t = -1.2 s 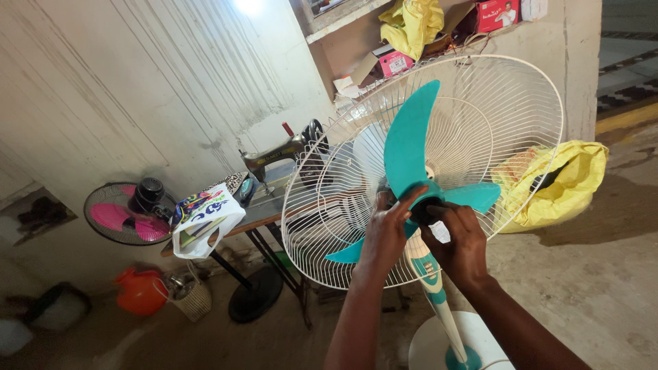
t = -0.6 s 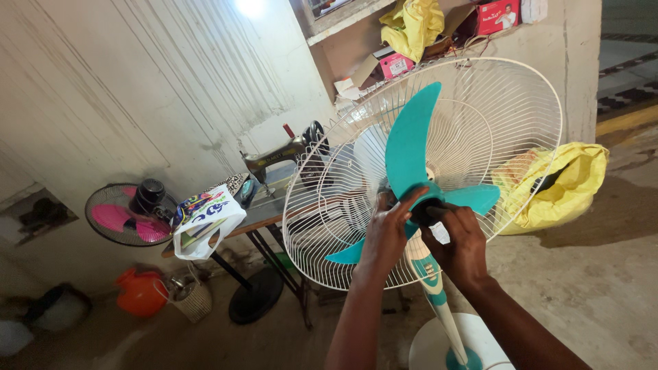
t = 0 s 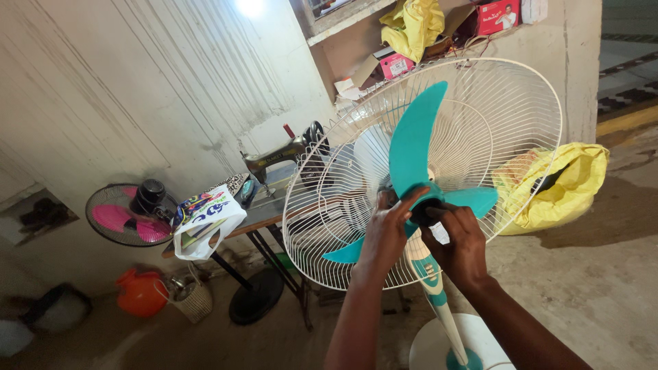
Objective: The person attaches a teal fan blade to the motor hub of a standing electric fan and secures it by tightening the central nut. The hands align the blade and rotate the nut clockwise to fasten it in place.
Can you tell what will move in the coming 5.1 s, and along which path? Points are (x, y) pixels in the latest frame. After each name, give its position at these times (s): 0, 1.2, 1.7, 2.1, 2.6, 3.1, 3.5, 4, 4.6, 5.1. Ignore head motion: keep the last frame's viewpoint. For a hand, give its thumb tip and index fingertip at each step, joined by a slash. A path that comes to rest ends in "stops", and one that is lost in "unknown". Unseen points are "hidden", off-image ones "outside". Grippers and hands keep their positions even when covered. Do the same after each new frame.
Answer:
right hand: (427, 229)/(432, 211) (433, 234)/(419, 212) (424, 228)/(443, 213) (417, 221)/(438, 218) (417, 224)/(432, 214) (418, 226)/(429, 215) (419, 226)/(429, 216) (418, 228)/(441, 214) (422, 211)/(439, 215) (419, 214)/(440, 217)

